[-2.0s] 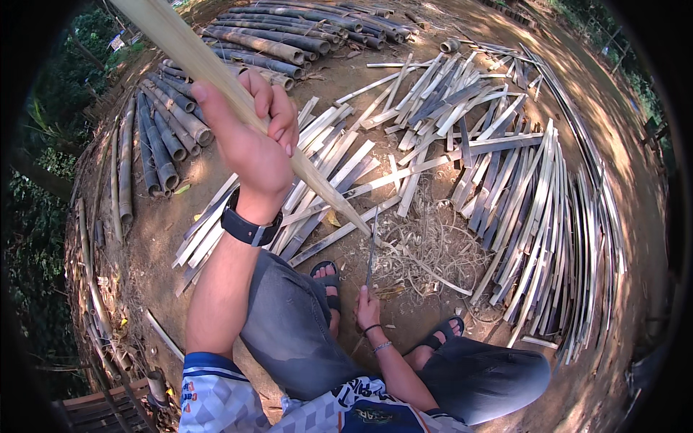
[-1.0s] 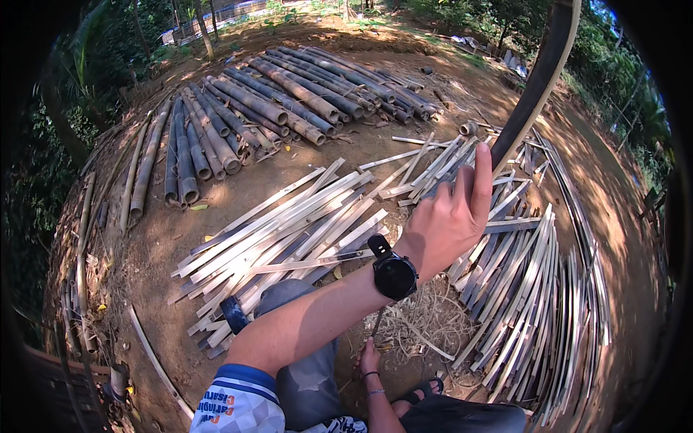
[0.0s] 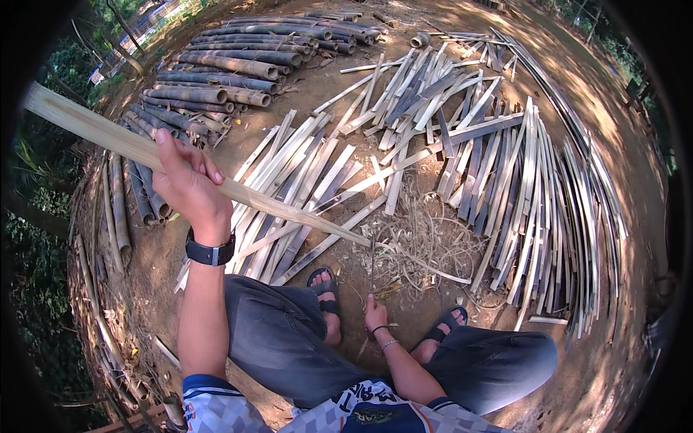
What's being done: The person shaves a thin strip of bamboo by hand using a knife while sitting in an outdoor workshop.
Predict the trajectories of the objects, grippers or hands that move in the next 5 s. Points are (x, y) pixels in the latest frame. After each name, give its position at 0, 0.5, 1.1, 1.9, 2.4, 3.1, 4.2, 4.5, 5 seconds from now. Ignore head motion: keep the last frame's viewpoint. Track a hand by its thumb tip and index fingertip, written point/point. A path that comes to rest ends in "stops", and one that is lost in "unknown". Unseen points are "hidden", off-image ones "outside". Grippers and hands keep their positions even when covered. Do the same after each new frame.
pale flat bamboo strip: (247, 196) (257, 183) (246, 184) (416, 104) (407, 112) (471, 157) (461, 153) (465, 154) (449, 151)
long dark knife: (372, 268) (376, 268) (368, 263) (441, 179) (420, 198) (456, 219) (451, 220) (454, 216) (443, 220)
left hand: (156, 133)/(185, 154) (147, 140)/(201, 134) (139, 143)/(188, 138) (369, 2)/(420, 46) (384, 32)/(435, 71) (465, 194)/(450, 162) (465, 150)/(451, 153) (454, 122)/(440, 128) (474, 111)/(469, 125)
right hand: (369, 294)/(366, 312) (374, 292)/(369, 311) (362, 287)/(362, 304) (428, 244)/(424, 245) (405, 261)/(410, 261) (427, 248)/(430, 255) (421, 251)/(428, 262) (422, 252)/(429, 264) (414, 255)/(422, 265)

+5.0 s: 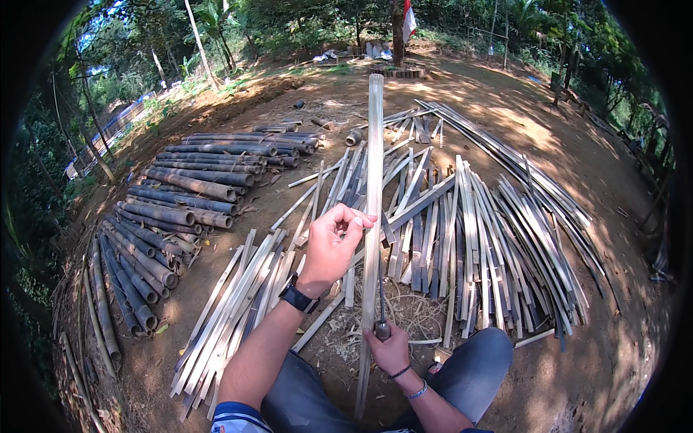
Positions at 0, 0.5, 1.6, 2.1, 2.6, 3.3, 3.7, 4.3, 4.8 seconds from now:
pale flat bamboo strip: (372, 244) (409, 239) (426, 274) (337, 330) (285, 327) (269, 326) (278, 331) (294, 325) (313, 317)
long dark knife: (382, 298) (409, 294) (475, 267) (389, 324) (375, 333) (403, 305) (281, 339) (329, 317) (299, 329)
left hand: (361, 217)/(361, 228) (383, 295)/(380, 292) (371, 413)/(374, 383) (221, 366)/(235, 334) (124, 348)/(158, 374) (135, 345)/(170, 368) (153, 350)/(197, 369) (153, 357)/(198, 375) (156, 368)/(197, 385)
right hand: (366, 331)/(375, 337) (390, 316)/(396, 323) (468, 251)/(468, 260) (395, 290)/(394, 299) (364, 370)/(370, 380) (387, 347)/(391, 351) (333, 383)/(341, 379) (351, 362)/(357, 374) (349, 365)/(360, 378)

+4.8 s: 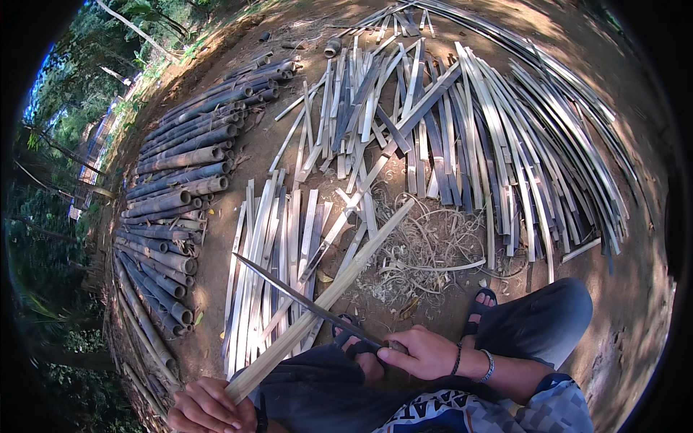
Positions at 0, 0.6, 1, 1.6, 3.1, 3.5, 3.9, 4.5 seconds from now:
pale flat bamboo strip: (319, 306) (325, 300) (318, 302) (321, 299) (330, 296) (326, 296) stops
long dark knife: (314, 307) (359, 273) (332, 295) (347, 279) (367, 258) (375, 261) (327, 294) (370, 257)
left hand: outside outside (153, 426)/(199, 428) (151, 420)/(196, 425) (155, 424)/(198, 428) (153, 420)/(197, 426) (148, 412)/(191, 421) (145, 403)/(188, 415)
right hand: (383, 343)/(400, 348) (388, 327)/(402, 333) (383, 342)/(392, 341) (386, 323)/(399, 329) (390, 303)/(402, 316) (387, 308)/(398, 318) (378, 320)/(391, 325) (389, 301)/(398, 310)

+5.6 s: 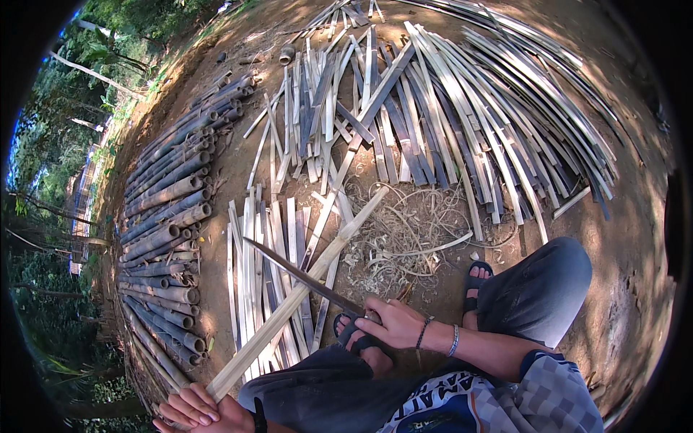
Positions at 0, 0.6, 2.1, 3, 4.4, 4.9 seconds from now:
pale flat bamboo strip: (293, 299) (298, 297) (304, 300) (256, 314) (237, 301) (238, 301)
long dark knife: (314, 285) (333, 264) (356, 243) (339, 265) (328, 262) (307, 267)
left hand: (153, 419)/(192, 427) (156, 422)/(194, 429) outside (133, 383)/(164, 374) (138, 378)/(167, 343) (138, 376)/(167, 341)
right hand: (360, 318)/(375, 312) (372, 289)/(386, 294) (378, 285)/(392, 289) (370, 318)/(380, 297) (352, 297)/(368, 300) (351, 304)/(364, 304)

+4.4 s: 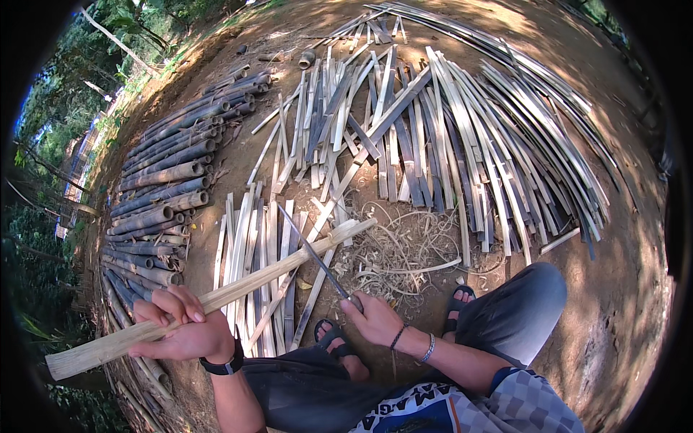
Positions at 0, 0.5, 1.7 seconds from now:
long dark knife: (324, 266) (303, 268) (348, 250)
right hand: (343, 302)/(356, 308) (341, 309)/(352, 311) (357, 289)/(367, 294)

